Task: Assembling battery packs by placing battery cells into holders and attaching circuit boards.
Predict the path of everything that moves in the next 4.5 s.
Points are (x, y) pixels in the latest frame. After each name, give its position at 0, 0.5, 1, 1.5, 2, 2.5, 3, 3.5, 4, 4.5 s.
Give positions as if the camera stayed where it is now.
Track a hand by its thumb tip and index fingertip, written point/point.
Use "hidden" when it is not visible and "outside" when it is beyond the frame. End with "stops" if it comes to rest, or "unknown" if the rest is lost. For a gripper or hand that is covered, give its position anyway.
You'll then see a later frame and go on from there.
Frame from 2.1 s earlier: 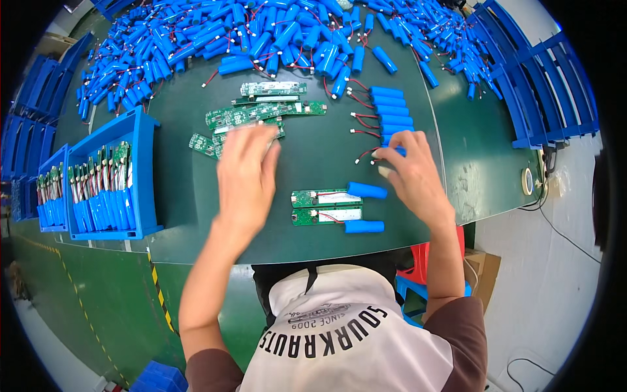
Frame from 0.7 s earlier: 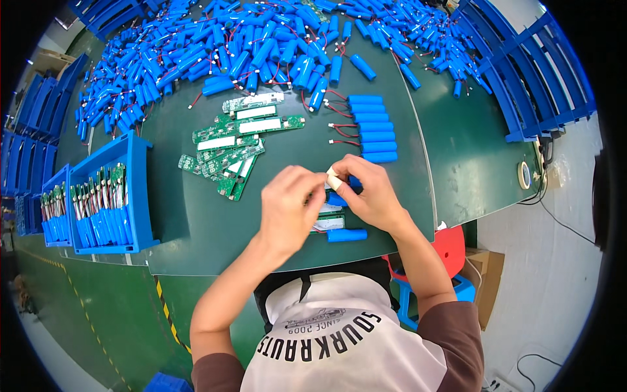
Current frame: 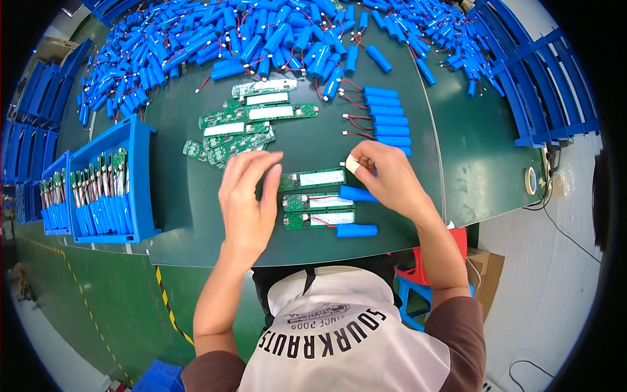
blue battery cell with leads: (402, 151) (402, 151) (402, 151) (402, 151) (406, 142) (382, 157) (355, 175) stops
green circuit board with white strip: (312, 179) (310, 191) (312, 195) (316, 190) stops
green circuit board with white strip: (282, 112) (282, 112) (282, 112) (282, 112) (315, 104) (312, 159) (278, 175) (306, 178) (305, 180) (316, 177)
left hand: (285, 175)/(286, 158) (297, 206)/(302, 188) (300, 211)/(304, 191) (293, 199)/(298, 185) (306, 113)/(319, 95) (287, 162)/(290, 153) (322, 169)/(325, 154) (292, 189)/(299, 170) (294, 189)/(299, 169) (215, 159)/(215, 150)
right hand: (353, 168)/(352, 162) (326, 184)/(323, 179) (326, 190)/(322, 185) (344, 177)/(336, 166) (361, 154)/(360, 148) (361, 151)/(357, 141) (335, 168)/(336, 162) (321, 172)/(319, 166) (319, 179)/(315, 171) (366, 134)/(362, 126)

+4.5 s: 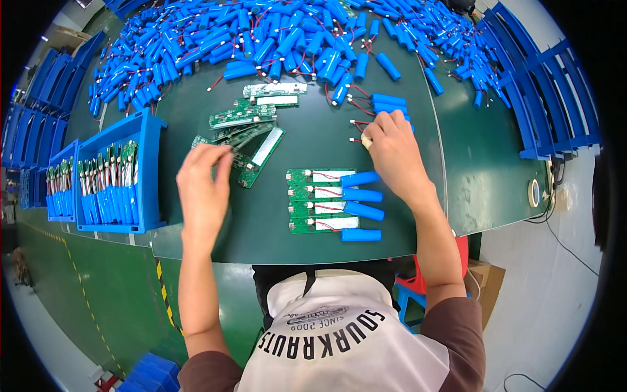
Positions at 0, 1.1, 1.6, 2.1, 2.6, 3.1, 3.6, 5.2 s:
blue battery cell with leads: hidden (377, 152) hidden hidden hidden (364, 173) stops
blue battery cell with leads: (399, 138) (399, 138) (399, 138) (399, 138) (399, 138) (412, 130) hidden hidden
green circuit board with white strip: (245, 138) (328, 158) (313, 164) (315, 166) (311, 165) (325, 172) stops
green circuit board with white strip: (261, 157) (279, 159) (231, 160) (231, 160) (231, 160) (248, 160) (333, 146) (314, 161)
left hand: (225, 156)/(225, 148) (270, 165)/(269, 152) (302, 180)/(307, 163) (303, 182)/(308, 166) (298, 177)/(302, 162) (241, 162)/(239, 155) (324, 132)/(328, 126) (303, 177)/(308, 153)
right hand: (374, 141)/(369, 132) (352, 147)/(352, 143) (330, 161)/(329, 157) (329, 160)/(326, 156) (329, 159)/(321, 151) (369, 132)/(368, 127) (361, 137)/(359, 130) (331, 157)/(322, 151)

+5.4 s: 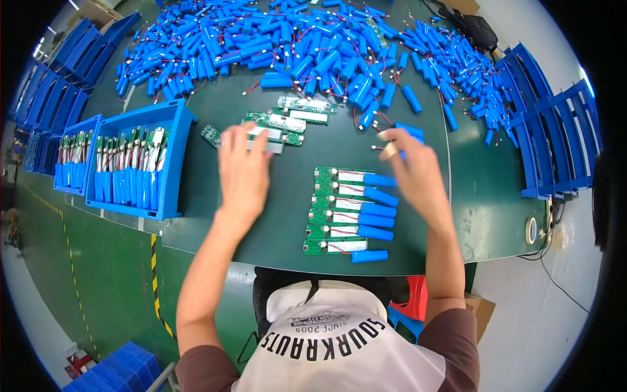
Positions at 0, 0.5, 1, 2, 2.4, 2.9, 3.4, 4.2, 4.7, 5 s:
blue battery cell with leads: (403, 155) hidden hidden hidden hidden (373, 172) stops
blue battery cell with leads: (410, 148) (410, 148) (410, 148) (410, 148) (410, 148) (403, 150) (398, 144) (391, 136) (383, 149) (381, 153)
green circuit board with white strip: (265, 146) (348, 145) (343, 151) (332, 163) (330, 164) (340, 164) stops
green circuit board with white strip: (269, 136) (269, 136) (269, 136) (269, 136) (269, 136) (279, 138) (267, 110) (328, 111) (352, 150) (355, 161)
left hand: (268, 156)/(268, 138) (333, 146)/(336, 142) (373, 152)/(369, 150) (318, 181)/(324, 158) (318, 181)/(325, 159) (281, 147)/(285, 133) (263, 115)/(257, 107) (308, 124)/(314, 115) (341, 140)/(344, 134) (351, 147)/(357, 137)
right hand: (387, 153)/(381, 139) (396, 135)/(395, 132) (384, 151)/(382, 148) (344, 163)/(345, 157) (341, 159)/(341, 155) (390, 148)/(388, 134) (382, 143)/(383, 138) (378, 130)/(378, 127) (369, 145)/(372, 137) (364, 151)/(365, 143)

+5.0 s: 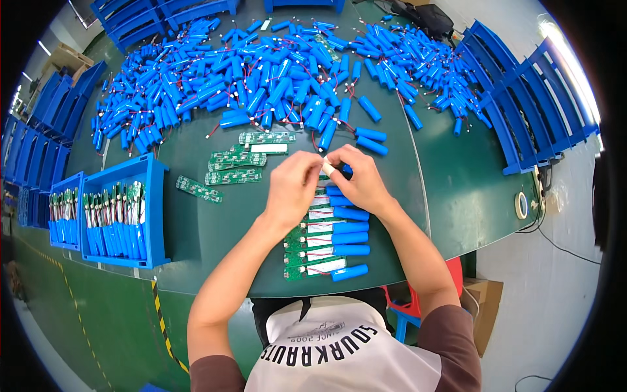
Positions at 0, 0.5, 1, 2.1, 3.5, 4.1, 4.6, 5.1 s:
green circuit board with white strip: (321, 183) (297, 174) (299, 176) (300, 178) (300, 177) (309, 176) stops
green circuit board with white strip: (233, 176) (233, 176) (233, 176) (233, 176) (233, 176) (250, 174) (238, 166) (311, 150)
left hand: (318, 169)/(322, 158) (289, 185)/(291, 172) (293, 190)/(296, 175) (294, 188)/(297, 177) (296, 182)/(298, 178) (239, 159)/(242, 146) (236, 165)/(236, 155) (301, 156)/(300, 156)
right hand: (331, 170)/(330, 162) (310, 166)/(309, 160) (314, 172)/(312, 167) (313, 174)/(311, 167) (313, 173)/(307, 165) (351, 137)/(350, 130) (346, 138)/(342, 132) (327, 135)/(326, 131)

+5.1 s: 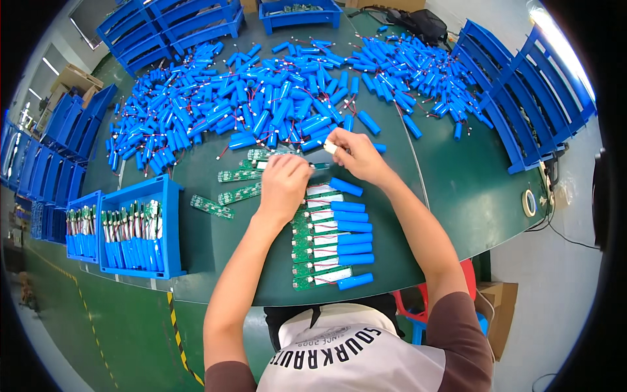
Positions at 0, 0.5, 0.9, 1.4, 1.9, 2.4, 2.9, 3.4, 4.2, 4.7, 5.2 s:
blue battery cell with leads: hidden (361, 159) (361, 160) (353, 171) hidden hidden hidden hidden (334, 178) stops
green circuit board with white strip: (315, 167) (319, 163) (301, 157) (322, 171) (303, 173) (301, 179) (300, 178) (307, 178) stops
green circuit board with white strip: (240, 175) (240, 175) (240, 175) (240, 175) (240, 175) (240, 175) (240, 175) (240, 175) (314, 163) (310, 169) (308, 170)
left hand: (307, 173)/(306, 173) (316, 165)/(318, 154) (297, 163)/(286, 146) (314, 172)/(311, 160) (295, 184)/(295, 173) (300, 189)/(301, 179) (301, 188)/(302, 180) (276, 178)/(277, 172) (295, 170)/(303, 158) (297, 187)/(301, 170) (302, 188)/(304, 171)
right hand: (331, 151)/(329, 147) (349, 152)/(348, 146) (341, 155)/(342, 152) (339, 169)/(340, 162) (316, 165)/(318, 162) (318, 175)/(316, 171) (316, 172)/(318, 169) (324, 169)/(317, 159) (347, 142)/(339, 133) (336, 160)/(331, 160) (318, 166)/(319, 166)

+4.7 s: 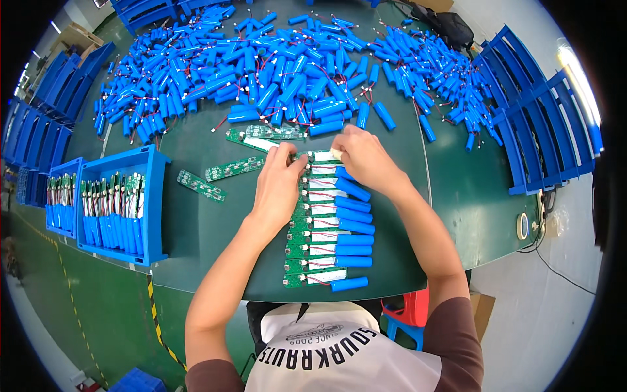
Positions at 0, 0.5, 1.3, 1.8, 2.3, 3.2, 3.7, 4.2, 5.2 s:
blue battery cell with leads: (350, 284) (350, 284) (350, 284) (350, 284) (350, 284) (302, 279) hidden hidden hidden
blue battery cell with leads: (354, 262) (354, 262) (354, 262) (354, 262) (354, 262) (312, 273) hidden hidden hidden
blue battery cell with leads: (354, 250) (354, 250) (354, 250) (354, 250) (354, 250) (319, 265) hidden hidden hidden
blue battery cell with leads: (356, 239) (356, 239) (356, 239) (356, 239) (356, 239) (327, 258) hidden hidden hidden
blue battery cell with leads: (357, 227) (357, 227) (357, 227) (357, 227) (357, 227) (335, 250) hidden hidden hidden
blue battery cell with leads: (354, 216) (354, 216) (354, 216) (354, 216) (354, 216) (341, 240) hidden hidden hidden
blue battery cell with leads: (353, 205) (353, 205) (353, 205) (353, 205) (353, 205) (347, 230) hidden hidden hidden
blue battery cell with leads: (353, 190) (353, 190) (353, 190) (353, 190) (353, 190) (358, 223) hidden hidden hidden
blue battery cell with leads: (385, 143) (385, 143) (385, 143) (385, 143) (385, 143) (355, 192) hidden hidden hidden
green circuit board with white strip: (315, 278) (315, 278) (315, 278) (315, 278) (315, 278) (264, 243) (263, 236) (275, 234) (274, 240)
green circuit board with white strip: (315, 264) (315, 264) (315, 264) (315, 264) (315, 264) (274, 234) (273, 229) (285, 226) (283, 233)
green circuit board with white strip: (315, 250) (315, 250) (315, 250) (315, 250) (315, 250) (283, 224) (283, 221) (295, 218) (295, 227)
green circuit board with white strip: (317, 236) (317, 236) (317, 236) (317, 236) (317, 236) (293, 214) (293, 216) (304, 216) (306, 223)
green circuit board with white strip: (318, 222) (318, 222) (318, 222) (318, 222) (318, 222) (305, 207) (304, 209) (314, 210) (319, 218)
green circuit board with white strip: (317, 209) (317, 209) (317, 209) (317, 209) (317, 209) (315, 203) (314, 199) (325, 201) (331, 211)
green circuit board with white strip: (319, 195) (319, 195) (319, 195) (319, 195) (319, 195) (325, 197) (324, 190) (335, 192) (340, 202)
green circuit board with white strip: (319, 182) (319, 182) (319, 182) (319, 182) (319, 182) (336, 191) (333, 182) (342, 185) (349, 195)
green circuit board with white strip: (319, 170) (319, 170) (319, 170) (319, 170) (319, 170) (354, 194) (344, 183) (351, 185) (360, 192)
green circuit board with white strip: (315, 156) (313, 157) (313, 158) (313, 159) (318, 157) (361, 182) (353, 174) (361, 175) (370, 185)
left hand: (297, 172)/(304, 155) (302, 175)/(308, 156) (304, 173)/(310, 158) (306, 173)/(311, 159) (306, 171)/(311, 157) (320, 280)/(332, 225) (331, 262)/(306, 228) (348, 251)/(327, 216) (343, 265)/(330, 230)
right hand: (343, 149)/(338, 147) (323, 152)/(324, 152) (324, 154)/(327, 152) (324, 153)/(330, 152) (343, 141)/(338, 144) (361, 206)/(364, 177) (343, 253)/(329, 207) (352, 255)/(342, 209) (357, 263)/(341, 223)

